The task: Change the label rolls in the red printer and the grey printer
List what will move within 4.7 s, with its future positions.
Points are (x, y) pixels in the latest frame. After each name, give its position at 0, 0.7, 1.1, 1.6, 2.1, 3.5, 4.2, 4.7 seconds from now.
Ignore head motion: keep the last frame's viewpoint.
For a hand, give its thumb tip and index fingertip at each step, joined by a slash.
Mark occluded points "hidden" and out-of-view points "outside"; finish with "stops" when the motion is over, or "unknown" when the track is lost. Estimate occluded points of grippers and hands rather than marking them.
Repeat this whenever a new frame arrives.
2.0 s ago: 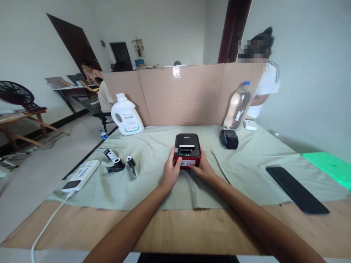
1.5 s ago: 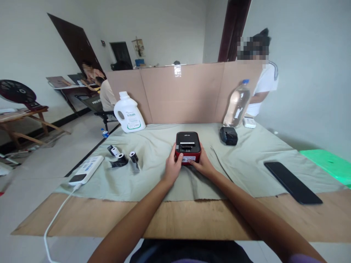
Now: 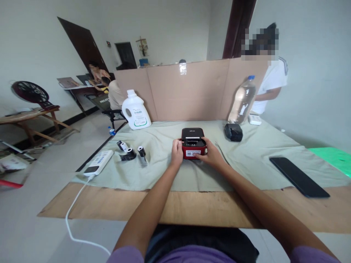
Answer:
thick black label roll: (131, 154) (131, 154) (131, 154) (131, 154) (131, 154) (146, 138) (189, 123) (192, 123)
black label roll with white end: (141, 152) (141, 152) (141, 152) (141, 152) (141, 152) (141, 152) (134, 166) (133, 151)
left hand: (179, 140)/(183, 144) (179, 142)/(184, 142) (179, 142)/(184, 143) (179, 142)/(184, 142) (180, 143)/(184, 141) (178, 143)/(179, 140) (135, 167)/(135, 162) (136, 150)/(133, 148)
right hand: (195, 154)/(200, 138) (200, 132)/(197, 127) (195, 135)/(191, 137) (194, 141)/(192, 141) (157, 141)/(150, 141) (145, 136)/(144, 129) (190, 119)/(190, 118) (193, 120)/(193, 118)

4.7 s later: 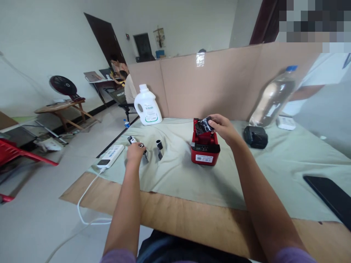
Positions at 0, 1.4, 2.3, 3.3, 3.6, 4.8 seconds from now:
red label printer with black lid: (205, 148) (205, 148) (205, 148) (205, 147) (205, 147) (162, 123)
thick black label roll: (206, 125) (203, 139) hidden hidden hidden hidden
left hand: (145, 148)/(142, 145) (203, 150)/(206, 141) (199, 141)/(204, 141) (194, 139)/(195, 130) (195, 141)/(195, 132) (153, 119)/(154, 121)
right hand: (207, 122)/(207, 120) (206, 138)/(199, 138) (217, 121)/(217, 119) (217, 141)/(213, 134) (216, 142)/(213, 134) (162, 131)/(165, 116)

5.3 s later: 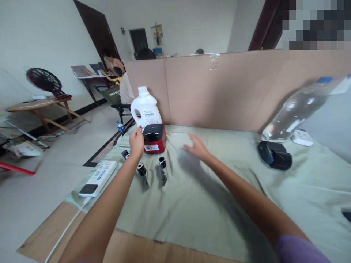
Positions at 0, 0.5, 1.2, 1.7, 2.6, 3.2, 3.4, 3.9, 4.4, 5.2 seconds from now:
dark grey label printer: (275, 155) (272, 152) (221, 172) (221, 173) (222, 174) (222, 175) (221, 174) (222, 174) stops
black label roll with long tail: hidden hidden hidden hidden hidden hidden (222, 170) (223, 164) (206, 149) (149, 159)
left hand: (141, 129)/(145, 129) (223, 175)/(227, 174) (210, 167)/(212, 162) (208, 166)/(210, 163) (208, 167)/(209, 165) (208, 166)/(213, 162) (209, 161)/(212, 153) (222, 169)/(224, 166) (207, 148)/(207, 139) (152, 157)/(151, 151)
right hand: (185, 145)/(185, 134) (263, 156)/(286, 148) (211, 179)/(230, 160) (230, 164)/(229, 158) (237, 164)/(229, 160) (237, 165)/(229, 161) (237, 165)/(229, 161) (237, 166)/(229, 161) (240, 165)/(231, 161) (237, 165)/(229, 162)

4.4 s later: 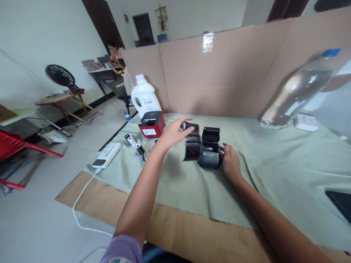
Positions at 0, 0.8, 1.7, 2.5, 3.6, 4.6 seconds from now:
thin black label roll: (158, 145) (158, 145) (158, 143) (210, 141) (206, 156) hidden
black label roll with long tail: (190, 129) (145, 140) hidden (150, 146) stops
left hand: (192, 128)/(193, 121) (147, 138)/(147, 134) (159, 142)/(159, 141) (202, 143)/(202, 137) (208, 161)/(210, 155) (213, 170)/(210, 148)
right hand: (227, 146)/(221, 143) (224, 146)/(220, 145) (223, 146)/(219, 146) (214, 139)/(208, 137) (214, 141)/(212, 139) (215, 141)/(215, 138)

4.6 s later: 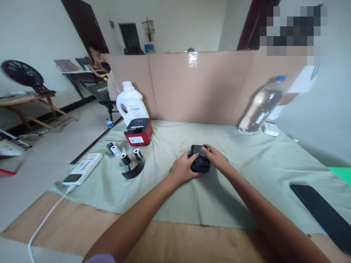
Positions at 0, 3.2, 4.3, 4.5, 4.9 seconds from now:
red label printer with black lid: (139, 132) (139, 132) (141, 131) (159, 129) (192, 150)
dark grey label printer: (200, 159) (236, 140) stops
left hand: (201, 175)/(198, 154) (218, 177)/(218, 170) (131, 130)/(134, 129) unknown
right hand: (202, 147)/(202, 145) (274, 156)/(280, 162) (136, 139)/(146, 120) (153, 138)/(165, 119) (191, 163)/(205, 140)

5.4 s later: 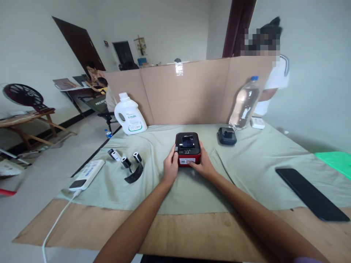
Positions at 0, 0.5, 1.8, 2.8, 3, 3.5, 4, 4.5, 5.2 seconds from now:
thick black label roll: hidden hidden (186, 137) (185, 142) (184, 140) (188, 146) (186, 152) (178, 162) (170, 167)
left hand: (176, 152)/(177, 145) (176, 150)/(177, 152) (175, 152)/(177, 148) (168, 131)/(163, 126) (167, 128)/(164, 123) (182, 186)/(190, 188) (177, 207)/(181, 194) (175, 170)/(176, 157) (172, 173)/(170, 167)
right hand: (187, 162)/(198, 140) (188, 162)/(197, 140) (190, 136)/(187, 136) (190, 145)/(187, 143) (189, 144)/(185, 141) (192, 151)/(189, 140) (190, 155)/(190, 144) (181, 168)/(180, 156) (179, 168)/(179, 168)

